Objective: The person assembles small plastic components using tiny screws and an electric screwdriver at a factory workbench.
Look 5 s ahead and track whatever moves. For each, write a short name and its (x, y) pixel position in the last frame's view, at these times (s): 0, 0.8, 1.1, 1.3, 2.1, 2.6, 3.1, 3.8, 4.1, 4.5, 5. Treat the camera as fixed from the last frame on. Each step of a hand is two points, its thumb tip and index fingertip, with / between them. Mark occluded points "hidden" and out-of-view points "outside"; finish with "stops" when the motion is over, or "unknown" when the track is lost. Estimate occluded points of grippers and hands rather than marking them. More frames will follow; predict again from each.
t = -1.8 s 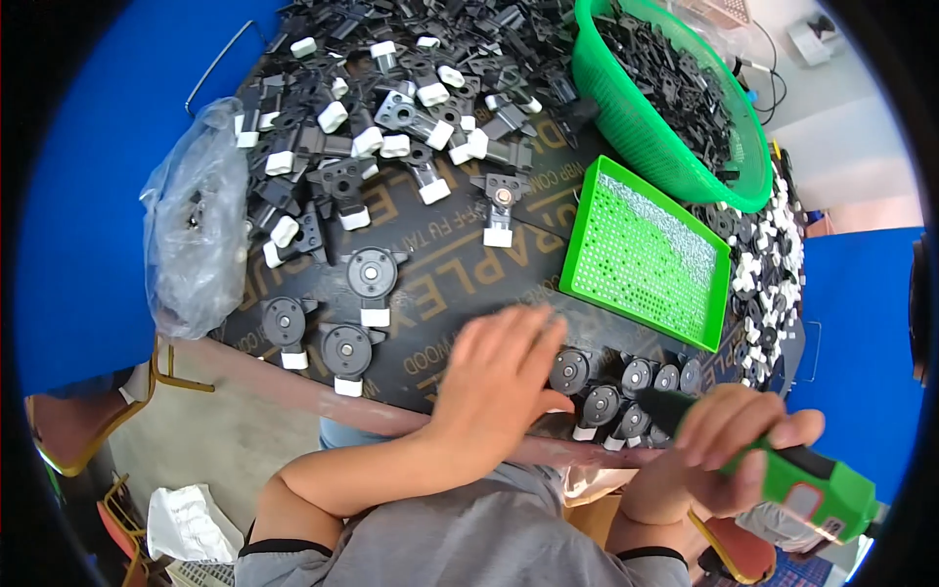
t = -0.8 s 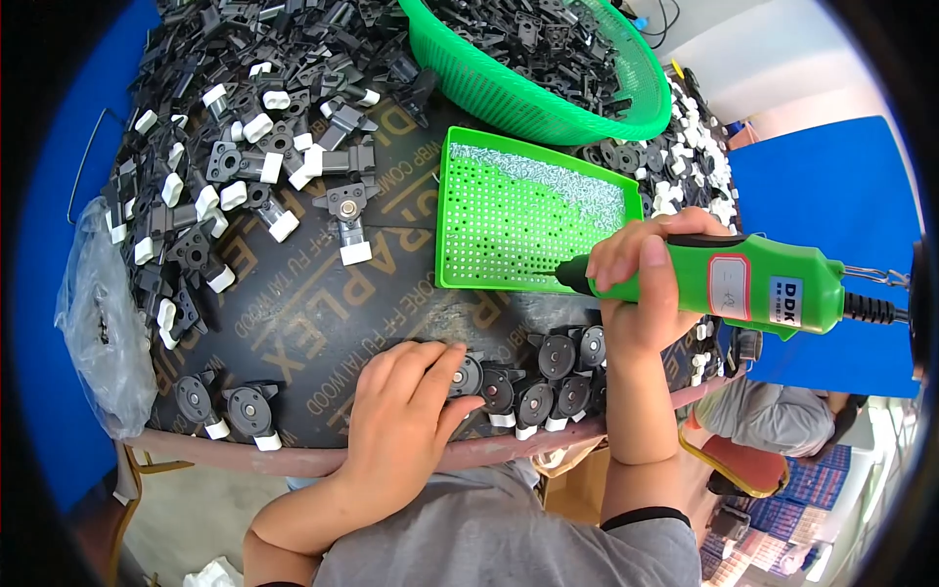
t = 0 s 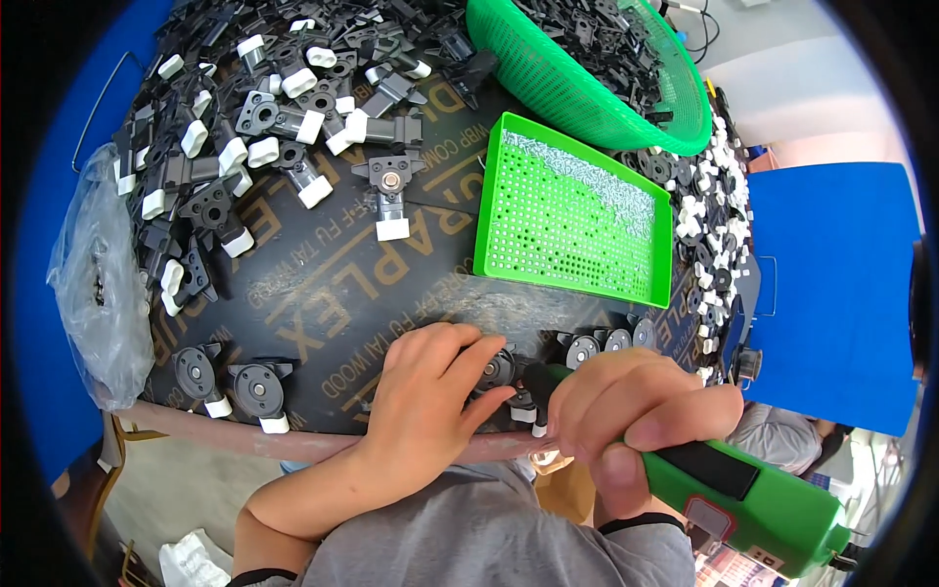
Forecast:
green electric screwdriver: (697, 478) (742, 288) (744, 291) (775, 428) (709, 450) (741, 292) (760, 325) (680, 520) (693, 480) (761, 462) (741, 277)
black disc assembly with white tip: (494, 368) (496, 372) (494, 371) (501, 372) (495, 369) (497, 363) (495, 363) (495, 362) (499, 360) (509, 348) (509, 348)
black disc assembly with white tip: (258, 390) (258, 390) (258, 390) (258, 390) (258, 390) (258, 390) (258, 390) (258, 390) (258, 390) (258, 390) (289, 370)
left hand: (502, 394)/(500, 342) (510, 413)/(496, 331) (505, 410)/(491, 335) (504, 407)/(499, 340) (500, 400)/(491, 342) (507, 396)/(491, 332) (505, 392)/(489, 330) (500, 392)/(493, 332) (502, 386)/(499, 330) (461, 399)/(442, 313) (296, 393)/(273, 331)
right hand: (595, 477)/(659, 427) (693, 239)/(718, 218) (704, 252)/(733, 226) (758, 427)/(801, 366) (651, 453)/(706, 405) (691, 256)/(717, 219) (731, 285)/(760, 260) (569, 525)/(631, 489) (610, 449)/(647, 419) (730, 444)/(761, 398) (692, 229)/(713, 212)

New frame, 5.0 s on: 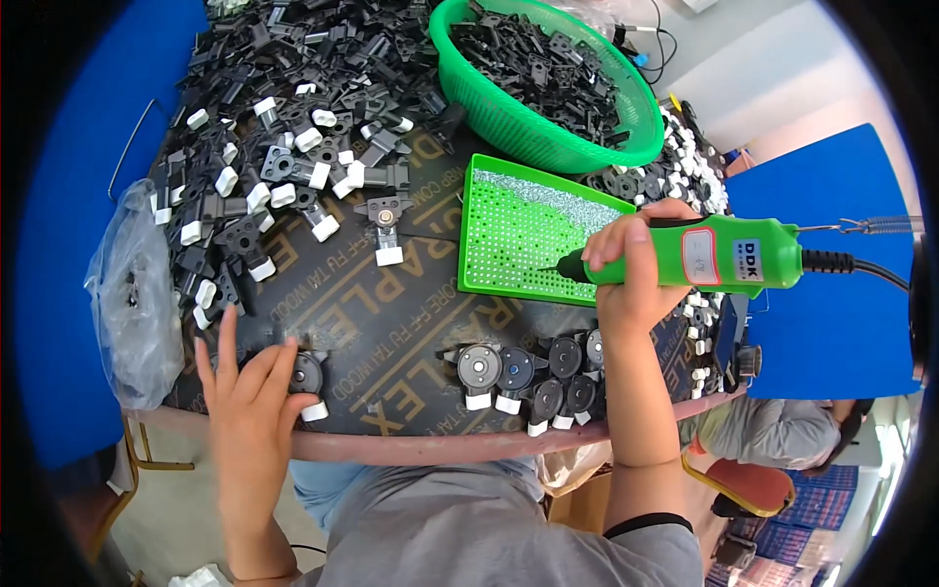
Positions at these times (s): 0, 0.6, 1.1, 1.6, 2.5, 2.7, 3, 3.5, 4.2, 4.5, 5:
green electric screwdriver: (687, 254) (720, 373) (607, 424) (703, 348) (677, 270) (698, 378) (592, 441) (592, 410) (666, 257) (690, 398) (591, 463)
black disc assembly with white tip: (302, 374) (462, 382) (462, 382) (462, 385) (461, 380) (464, 380) (464, 380) (461, 382) (462, 374) stops
left hand: (308, 397)/(289, 342) (469, 407)/(461, 352) (465, 405)/(464, 353) (477, 411)/(466, 354) (472, 409)/(454, 359) (473, 407)/(454, 357) (472, 406)/(455, 359) (471, 409)/(451, 363) (479, 410)/(450, 350) (478, 411)/(461, 346) (472, 408)/(464, 348)
right hand: (631, 220)/(650, 203) (681, 359)/(711, 310) (509, 433)/(555, 383) (666, 318)/(688, 275) (648, 248)/(663, 213) (663, 383)/(714, 320) (511, 460)/(561, 404) (533, 434)/(572, 387) (625, 229)/(647, 199) (661, 398)/(709, 344) (517, 473)/(557, 435)

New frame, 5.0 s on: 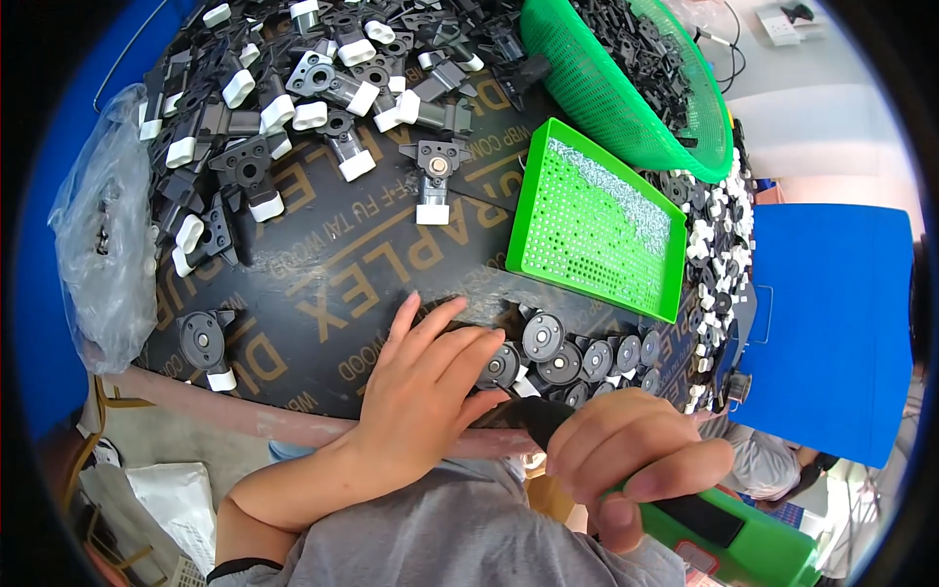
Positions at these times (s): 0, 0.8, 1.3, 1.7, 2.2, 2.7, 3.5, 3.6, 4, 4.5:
green electric screwdriver: (675, 517) (786, 344) (793, 361) (790, 389) (782, 376) (783, 446) (765, 457) (761, 461) (764, 427) (761, 420)
black T-shaped bracket with white tip: (436, 176) (441, 171) (444, 168) (423, 352) (405, 356) stops
round black cover disc: hidden hidden hidden hidden hidden hidden (588, 181) (515, 219) (328, 335) (356, 355)
left hand: (492, 400)/(500, 337) (434, 244)/(443, 154) (460, 240)/(444, 186) (429, 356)/(424, 290) unknown
right hand: (592, 516)/(646, 485) (763, 297)/(779, 279) (784, 325)/(799, 297) (794, 367)/(807, 341) (781, 349)/(789, 331) (748, 479)/(757, 463) (737, 496)/(747, 485) (728, 501)/(737, 490) (741, 470)/(751, 448) (738, 462)/(747, 442)

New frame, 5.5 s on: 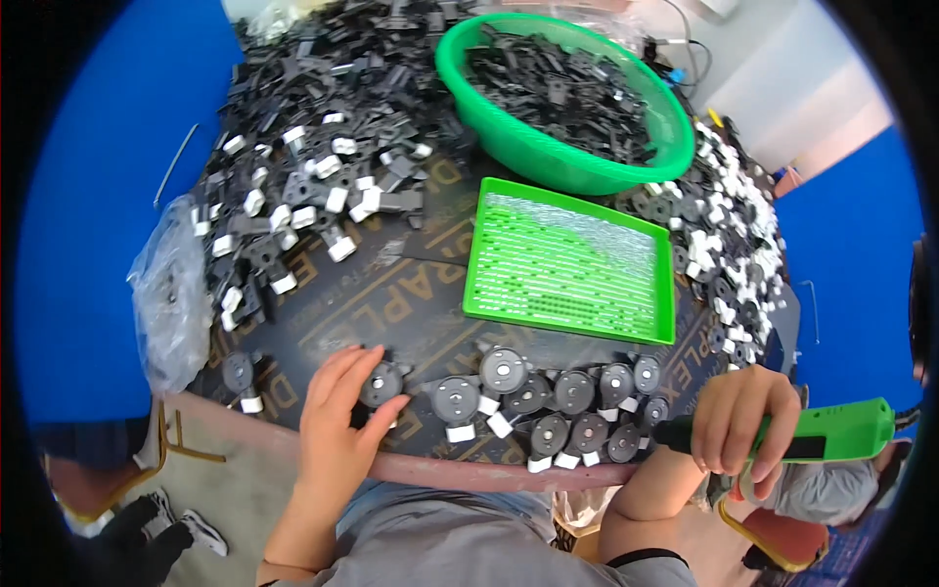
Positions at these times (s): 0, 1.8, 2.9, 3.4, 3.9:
green electric screwdriver: (785, 434) (721, 283) (546, 467) (576, 467) (703, 273)
black T-shaped bracket with white tip: (387, 393) (448, 413) stops
round black cover disc: (380, 384) (450, 401) (461, 403) stops
left hand: (399, 403)/(376, 352) (471, 431)/(448, 369) (470, 427)/(457, 375) stops
right hand: (756, 503)/(759, 474) (666, 247)/(684, 226) (467, 460)/(530, 406) (445, 441)/(494, 388) (648, 235)/(672, 210)

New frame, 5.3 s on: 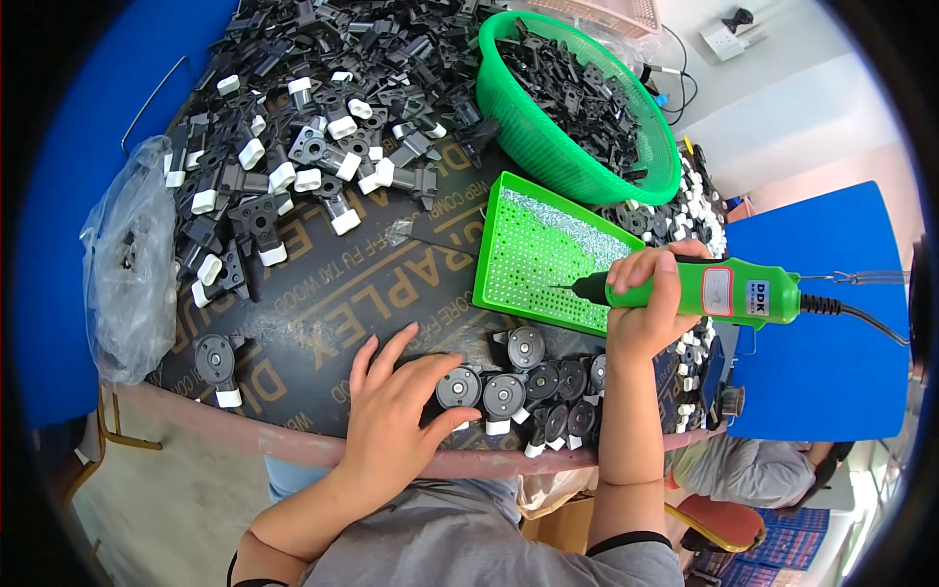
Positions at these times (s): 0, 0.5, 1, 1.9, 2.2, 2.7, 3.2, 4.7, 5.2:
green electric screwdriver: (693, 288) (695, 287) (621, 478) (764, 344) (701, 285) (698, 286) (652, 484) (701, 435) (709, 302)
black disc assembly with white tip: (214, 360) (214, 360) (214, 360) (214, 360) (214, 360) (214, 360) (214, 360) (214, 360) (292, 374)
right hand: (663, 253)/(677, 237) (672, 255)/(686, 238) (558, 475)/(605, 414) (745, 297)/(751, 258) (664, 247)/(681, 229) (666, 250)/(680, 234) (626, 491)/(659, 443) (703, 415)/(710, 370) (675, 267)/(690, 255)

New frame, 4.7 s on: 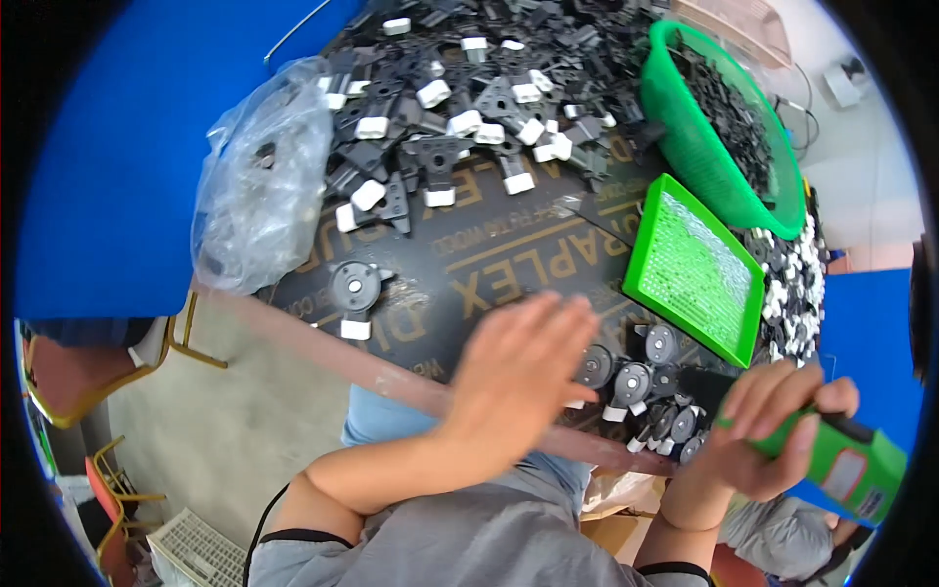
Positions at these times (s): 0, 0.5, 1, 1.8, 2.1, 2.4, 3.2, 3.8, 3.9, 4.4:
green electric screwdriver: (807, 440) (813, 337) (811, 324) (775, 465) (754, 455) (766, 450) (805, 317) (814, 435) (782, 455) (744, 456)
black disc assembly with white tip: (355, 286) (435, 319) (567, 372) (574, 379) stops
black T-shaped bracket with white tip: (584, 384) (584, 384) (611, 369) stops
round black cover disc: (591, 365) (591, 365) (614, 349) stops
left hand: (569, 387)/(576, 317) (421, 349)/(429, 294) (552, 406)/(572, 354) (567, 406)/(583, 357) (567, 405)/(581, 356) (574, 405)/(588, 359) (570, 416)/(576, 355) (568, 412)/(577, 351) stops
right hand: (811, 424)/(824, 385) (794, 297)/(806, 290) (786, 284)/(797, 273) (718, 475)/(760, 418) (696, 446)/(736, 404) (679, 441)/(724, 397) (786, 282)/(798, 269) (817, 442)/(836, 405) (764, 475)/(802, 433) (707, 475)/(743, 415)

